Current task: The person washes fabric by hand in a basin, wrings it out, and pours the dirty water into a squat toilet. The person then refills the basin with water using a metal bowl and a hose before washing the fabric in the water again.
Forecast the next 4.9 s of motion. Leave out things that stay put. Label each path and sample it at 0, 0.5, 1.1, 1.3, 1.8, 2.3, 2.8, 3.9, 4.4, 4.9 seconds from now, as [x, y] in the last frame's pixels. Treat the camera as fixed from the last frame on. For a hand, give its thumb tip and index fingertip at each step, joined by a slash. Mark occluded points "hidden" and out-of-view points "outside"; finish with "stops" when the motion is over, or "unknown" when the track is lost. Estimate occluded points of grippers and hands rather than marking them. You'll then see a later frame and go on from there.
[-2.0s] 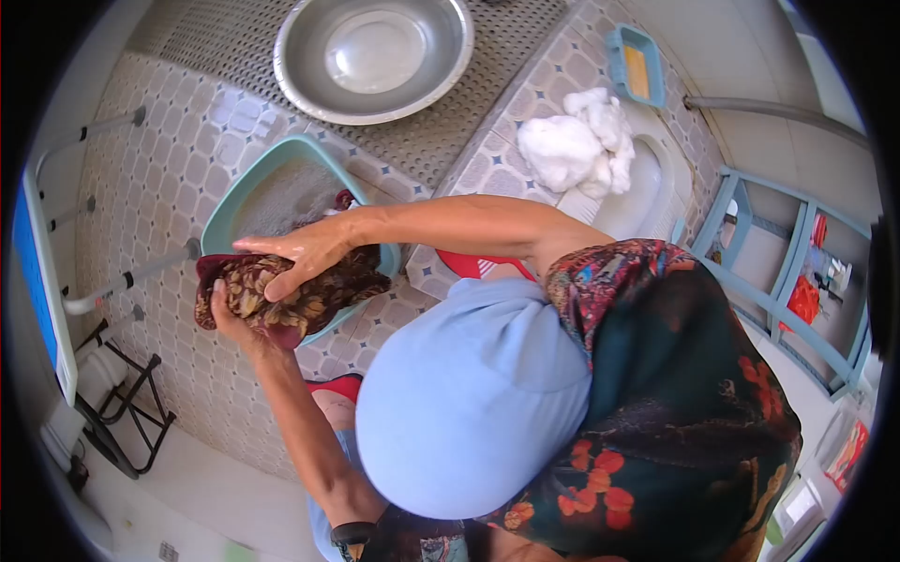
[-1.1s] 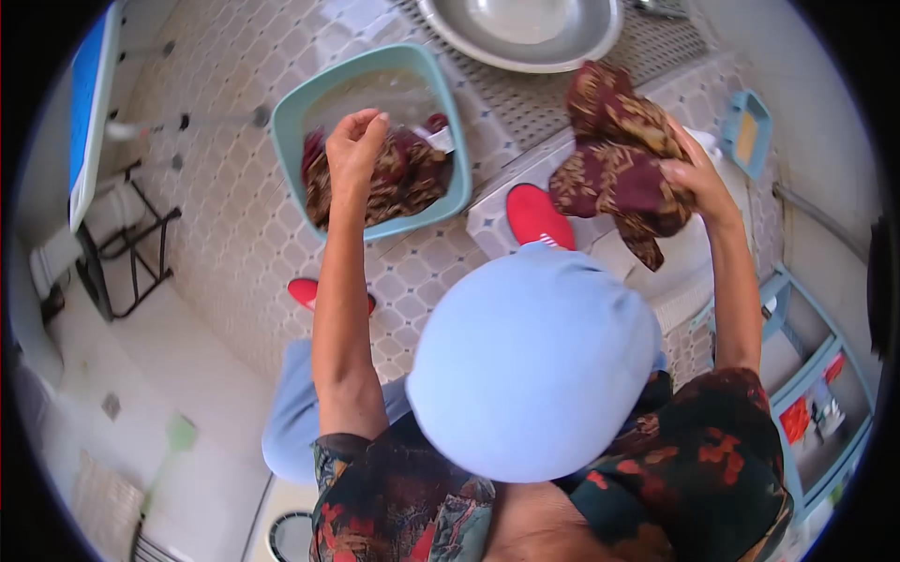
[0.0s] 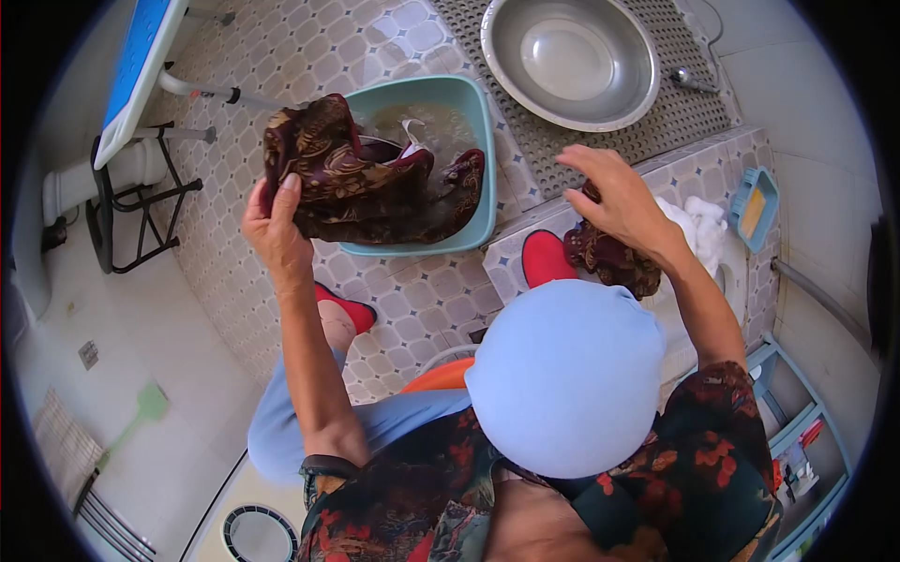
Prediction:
maroon and gold patterned garment: [363, 176] [276, 201] [377, 167] [400, 168] [414, 182] [371, 204] [394, 178] [398, 179] [382, 190] [391, 180]
left hand: [294, 176]/[290, 164] [173, 233]/[170, 196] [375, 180]/[327, 163] [401, 178]/[376, 142] [392, 154]/[382, 138] [354, 186]/[367, 175] [349, 187]/[362, 180] [345, 182]/[341, 173] [325, 199]/[313, 179] [341, 197]/[359, 180]
right hand: [577, 189]/[570, 152] [389, 205]/[368, 164] [406, 162]/[400, 101] [418, 189]/[405, 143] [426, 151]/[427, 135] [336, 271]/[337, 240] [415, 133]/[427, 125] [417, 173]/[403, 155] [401, 151]/[366, 120] [357, 252]/[334, 227]

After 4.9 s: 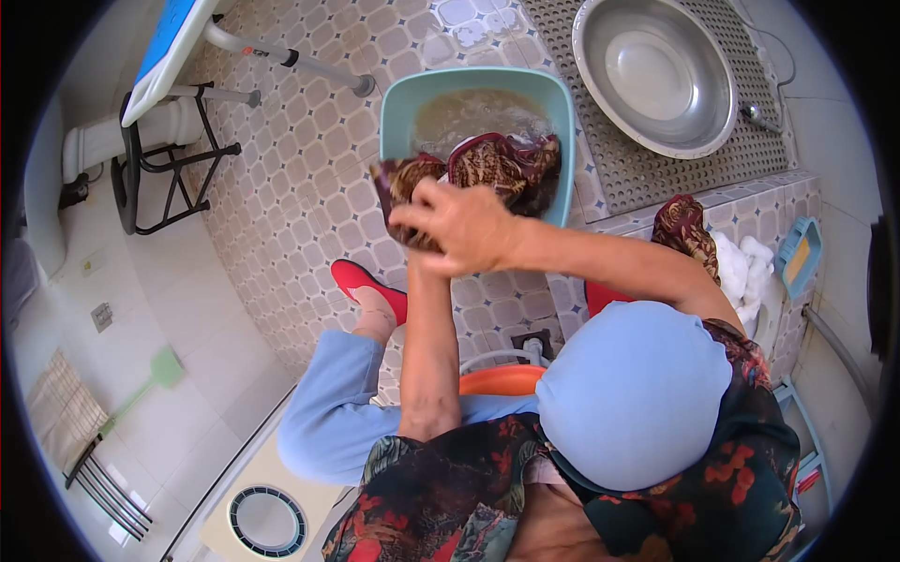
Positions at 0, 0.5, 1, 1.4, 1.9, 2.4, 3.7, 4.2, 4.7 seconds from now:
maroon and gold patterned garment: [471, 176] [497, 183] [481, 184] [490, 182] [466, 178] [300, 162] [421, 145] [441, 123] [433, 161]
left hand: [406, 183]/[427, 167] [431, 180]/[449, 171] [438, 148]/[413, 141] [432, 137]/[426, 137] [423, 151]/[386, 128] [479, 230]/[422, 195] [341, 120]/[368, 94] [376, 164]/[429, 117] [399, 175]/[433, 147]
right hand: [427, 251]/[405, 219] [421, 211]/[441, 205] [483, 135]/[488, 123] [478, 121]/[480, 108] [426, 154]/[422, 134] [195, 178]/[203, 152] [453, 189]/[422, 138] [454, 135]/[450, 102] [417, 117]/[415, 126]

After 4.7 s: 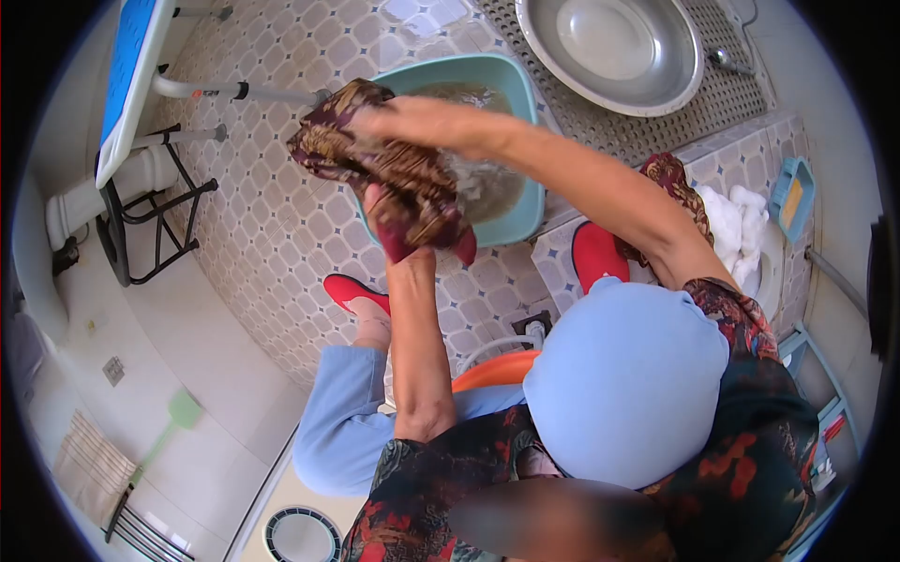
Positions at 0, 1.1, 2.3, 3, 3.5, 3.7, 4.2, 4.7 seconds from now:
maroon and gold patterned garment: [391, 166] [438, 177] [453, 169] [423, 201] [410, 228] [388, 244] [381, 190] [406, 164]
left hand: [361, 186]/[391, 151] [433, 177]/[448, 174] [419, 200]/[430, 176] [421, 197]/[439, 169] [375, 215]/[391, 183] [362, 223]/[375, 191] [306, 233]/[316, 168] [391, 211]/[345, 120]
right hand: [360, 128]/[368, 135] [387, 128]/[390, 90] [435, 84]/[434, 98] [408, 335]/[383, 326] [431, 345]/[419, 339] [442, 304]/[427, 275] [454, 155]/[449, 134] [434, 93]/[422, 108]

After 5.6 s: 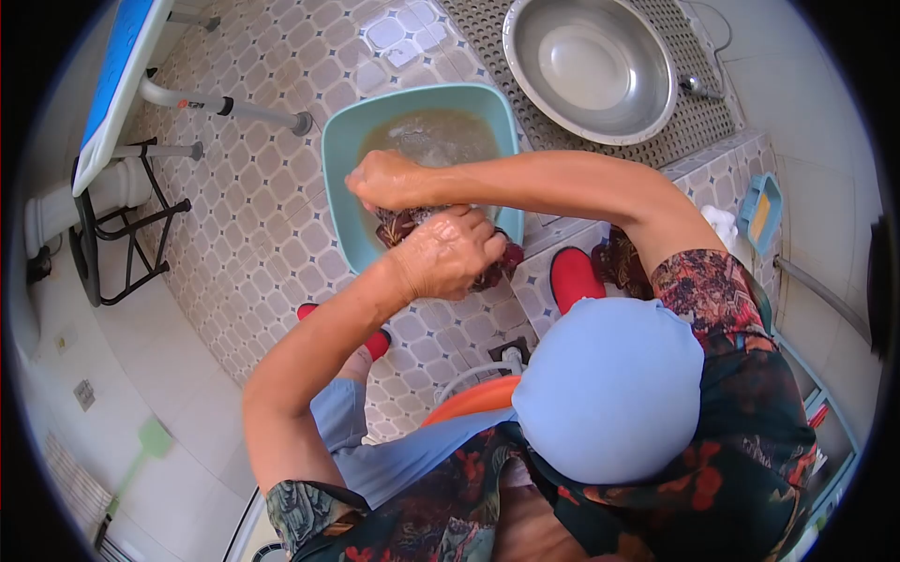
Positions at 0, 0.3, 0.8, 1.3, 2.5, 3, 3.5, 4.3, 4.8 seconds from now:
maroon and gold patterned garment: [429, 236] [450, 216] [599, 82] [607, 82] stops
teal plastic basin: [422, 180] [422, 180] [422, 180] [422, 180] [421, 179] [409, 184] [510, 102] [741, 264] [727, 290]
left hand: [464, 271]/[493, 247] [462, 250]/[450, 174] [592, 42]/[582, 40] [464, 143]/[457, 131] [341, 244]/[325, 240] [323, 246]/[320, 237] [318, 157]/[315, 137] [749, 257]/[758, 233] [741, 303]/[753, 275]
right hand: [351, 187]/[372, 205] [407, 168]/[404, 184] [656, 93]/[629, 83] [690, 205]/[692, 168] [498, 154]/[505, 142] [496, 148]/[497, 141] [641, 107]/[638, 94] [749, 307]/[748, 298] [717, 325]/[717, 317]

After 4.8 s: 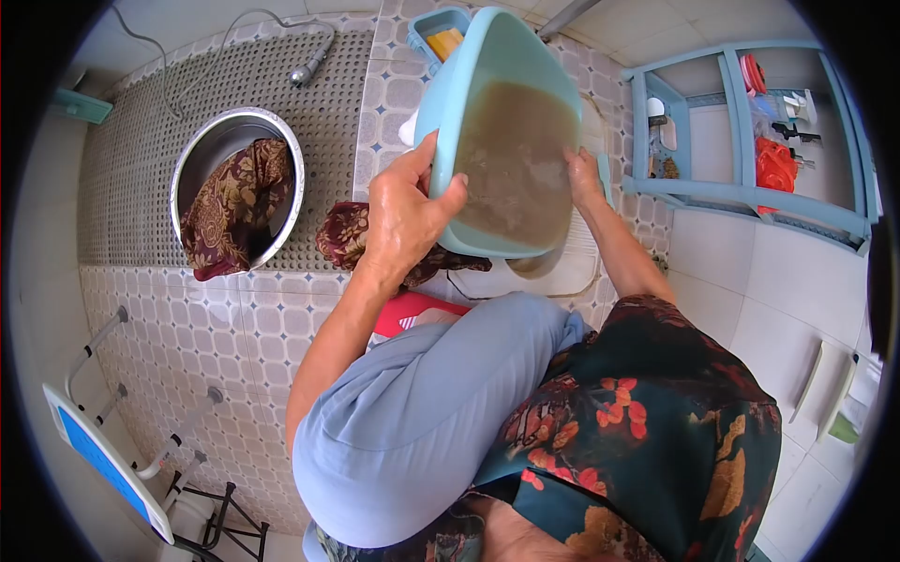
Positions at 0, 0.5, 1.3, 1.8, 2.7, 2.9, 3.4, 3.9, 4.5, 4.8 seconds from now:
teal plastic basin: [499, 140] [520, 140] [519, 139] [515, 120] [557, 127] [563, 111] [568, 73] [513, 101] [398, 94] [208, 175]
light blue scrub brush: [605, 176] [605, 176] [605, 176] [605, 176] [605, 176] [605, 176] [605, 176] [605, 176] [624, 185] [621, 207]
left hand: [452, 182]/[438, 139] [504, 200]/[483, 145] [469, 213]/[451, 152] [424, 189]/[406, 140] [501, 224]/[519, 164] [482, 198]/[498, 144] [436, 149]/[427, 101] [408, 149]/[395, 162] [327, 177]/[309, 174] [214, 293]/[189, 278]
right hand: [563, 150]/[559, 143] [560, 148]/[555, 140] [575, 133]/[574, 131] [604, 105]/[602, 106] [599, 117]/[598, 108] [617, 105]/[618, 94] [662, 75]/[665, 60] [617, 127]/[617, 104] [619, 204]/[625, 204] [624, 240]/[634, 243]

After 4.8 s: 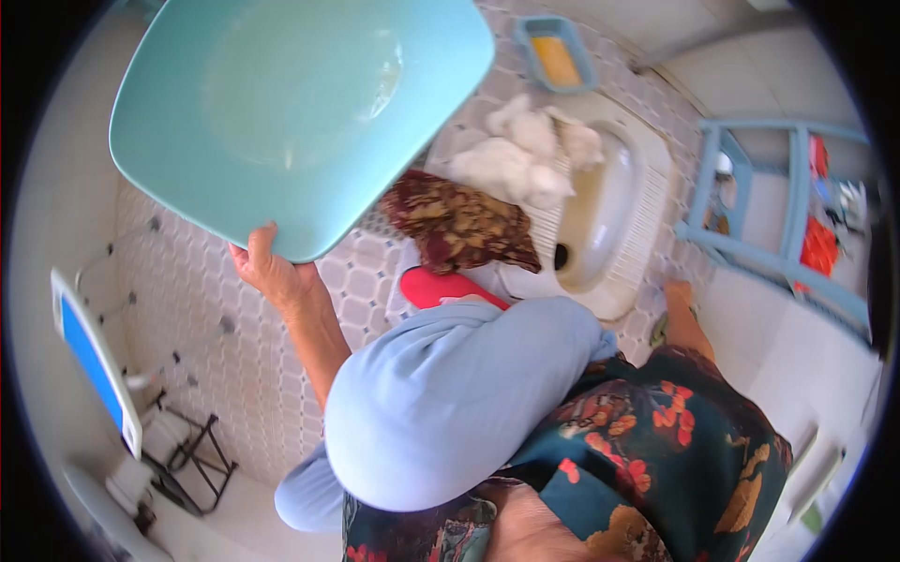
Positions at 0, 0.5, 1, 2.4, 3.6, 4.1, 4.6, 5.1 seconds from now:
maroon and gold patterned garment: [302, 146] [302, 146] [302, 146] [302, 146] [284, 147] [302, 128] [275, 137] [293, 284]
teal plastic basin: [298, 105] [207, 313] [262, 328] [280, 328] [241, 336] [292, 291] [299, 279] [304, 279]
light blue scrub brush: [670, 253] [646, 314] hidden hidden hidden hidden hidden hidden
left hand: [271, 223]/[246, 202] [257, 379]/[243, 378] [299, 395]/[287, 396] [296, 387]/[287, 389] [279, 402]/[280, 415] [325, 367]/[310, 360] [338, 348]/[326, 345] [339, 345]/[333, 342]
right hand: [660, 283]/[668, 288] [507, 127]/[504, 135] [332, 162]/[340, 160] [274, 209]/[278, 215] [294, 156]/[244, 137] [314, 133]/[278, 117] [270, 165]/[256, 146] [281, 301]/[273, 282]

